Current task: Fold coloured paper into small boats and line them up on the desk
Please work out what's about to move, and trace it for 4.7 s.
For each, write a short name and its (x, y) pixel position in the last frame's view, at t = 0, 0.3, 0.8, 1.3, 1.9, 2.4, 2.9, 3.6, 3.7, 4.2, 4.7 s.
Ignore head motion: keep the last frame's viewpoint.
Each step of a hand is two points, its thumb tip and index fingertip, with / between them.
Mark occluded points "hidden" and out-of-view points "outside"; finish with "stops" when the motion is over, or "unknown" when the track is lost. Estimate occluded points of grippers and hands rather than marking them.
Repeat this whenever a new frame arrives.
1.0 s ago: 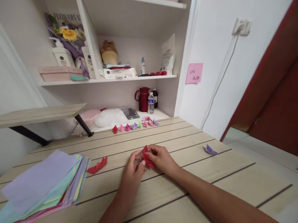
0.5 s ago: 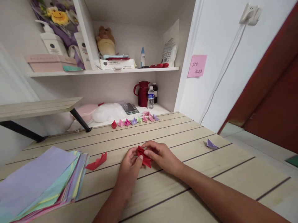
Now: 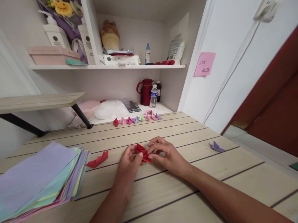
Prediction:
red paper boat: (143, 154) (143, 155) (144, 155) (144, 158) (147, 160) (145, 154) (150, 163) (150, 163) (149, 164) (155, 151) (155, 152)
left hand: (144, 152)/(142, 148) (141, 152)/(142, 147) (142, 151)/(142, 142) (147, 158)/(143, 144) (153, 160)/(153, 148) (145, 152)/(146, 146) (152, 159)/(153, 152) (150, 159)/(150, 152) (150, 157)/(148, 150) (152, 157)/(145, 152) (146, 154)/(147, 156)
right hand: (150, 158)/(149, 157) (150, 158)/(150, 163) (149, 156)/(151, 160) (148, 155)/(146, 153) (147, 153)/(147, 157) (153, 142)/(154, 146) (151, 150)/(147, 141) (152, 157)/(147, 150) (153, 156)/(149, 155) (161, 146)/(163, 148) (161, 150)/(161, 151)

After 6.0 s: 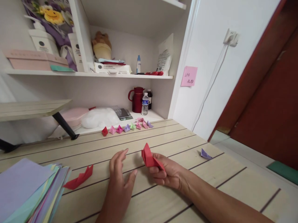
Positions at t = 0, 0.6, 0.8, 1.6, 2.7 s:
red paper boat: (151, 159) (146, 177) (140, 172) (134, 165) hidden
left hand: (133, 166)/(128, 152) (136, 181)/(137, 181) (141, 180)/(138, 181) (131, 162)/(138, 169) outside
right hand: (145, 162)/(148, 162) (149, 166)/(145, 167) (148, 154)/(140, 158) (144, 164)/(138, 158) unknown

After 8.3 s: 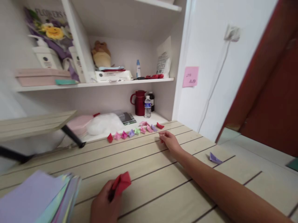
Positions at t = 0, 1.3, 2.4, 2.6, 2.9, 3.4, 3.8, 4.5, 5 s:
red folded paper: (121, 184) (129, 188) (121, 185) (120, 186) (125, 183) (133, 189) (132, 193) (128, 189) (125, 187)
left hand: (117, 188)/(122, 186) (125, 189)/(129, 192) (113, 185)/(126, 189) (111, 185)/(126, 190) (120, 188)/(126, 183) (128, 198)/(134, 182) (131, 199)/(131, 185) (122, 187)/(125, 191) (120, 184)/(123, 185)
right hand: (157, 137)/(156, 136) (135, 187)/(132, 185) (136, 192)/(145, 194) (136, 190)/(142, 196) (137, 193)/(135, 168) (144, 187)/(134, 182) (147, 186)/(137, 189) (139, 180)/(138, 174) (140, 186)/(134, 169)

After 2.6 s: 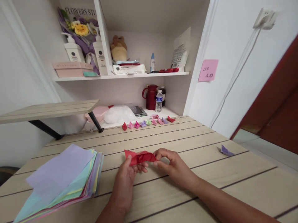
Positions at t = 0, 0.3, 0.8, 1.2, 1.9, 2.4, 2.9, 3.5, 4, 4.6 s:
red folded paper: (141, 157) (144, 157) (151, 162) (151, 164) (146, 162) (143, 160) (145, 159) (151, 164) (147, 164) (149, 156)
left hand: (134, 155)/(146, 161) (141, 159)/(143, 157) (146, 168)/(152, 157) (150, 166)/(150, 158) (142, 159)/(143, 163) (140, 157)/(141, 159) (140, 158)/(138, 161) (144, 162)/(144, 167) (147, 163)/(146, 170) (149, 161)/(142, 150)
right hand: (154, 161)/(159, 166) (155, 163)/(153, 146) (159, 161)/(152, 156) (162, 161)/(154, 162) (156, 156)/(154, 152) (156, 161)/(151, 148) (159, 154)/(160, 159) (155, 163)/(150, 157) (154, 165)/(153, 167) (156, 164)/(154, 166)

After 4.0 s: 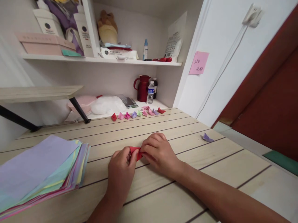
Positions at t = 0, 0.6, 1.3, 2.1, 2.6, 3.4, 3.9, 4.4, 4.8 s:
red folded paper: (136, 152) (139, 144) (137, 143) (135, 149) (129, 158) (142, 158) (143, 162) (136, 153) (137, 151)
left hand: (136, 151)/(135, 158) (138, 149)/(132, 139) (144, 152)/(138, 141) (134, 149)/(134, 152) (127, 149)/(129, 157) (138, 153)/(130, 145) (142, 155)/(140, 145) (136, 149)/(137, 146) (136, 149)/(138, 146)
right hand: (143, 153)/(142, 155) (145, 151)/(143, 153) (143, 150)/(142, 154) (142, 155)/(141, 161) (141, 159)/(137, 164) (144, 149)/(144, 155) (143, 152)/(143, 157) (145, 145)/(147, 152) (147, 139)/(147, 147)

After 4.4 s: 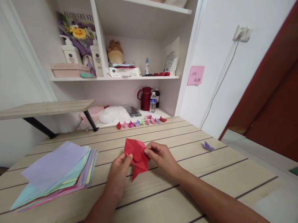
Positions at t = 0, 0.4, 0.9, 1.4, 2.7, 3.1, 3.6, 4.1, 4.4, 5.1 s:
red folded paper: (137, 158) (138, 156) (138, 153) (142, 162) (139, 167) (139, 168) (133, 167) (133, 167) (133, 167) (141, 168)
left hand: (136, 154)/(138, 152) (137, 153)/(139, 152) (136, 153)/(136, 151) (134, 161)/(129, 151) (135, 190)/(142, 173) (137, 190)/(141, 174) (135, 188)/(137, 174) (135, 188)/(137, 175) (134, 189)/(135, 172) (125, 183)/(128, 173)
right hand: (144, 151)/(147, 157) (146, 145)/(147, 153) (143, 150)/(148, 156) (147, 155)/(146, 155) (158, 158)/(151, 155) (151, 167)/(154, 164) (145, 173)/(148, 163) (146, 171)/(150, 163) (145, 165)/(148, 165) (148, 160)/(152, 160)

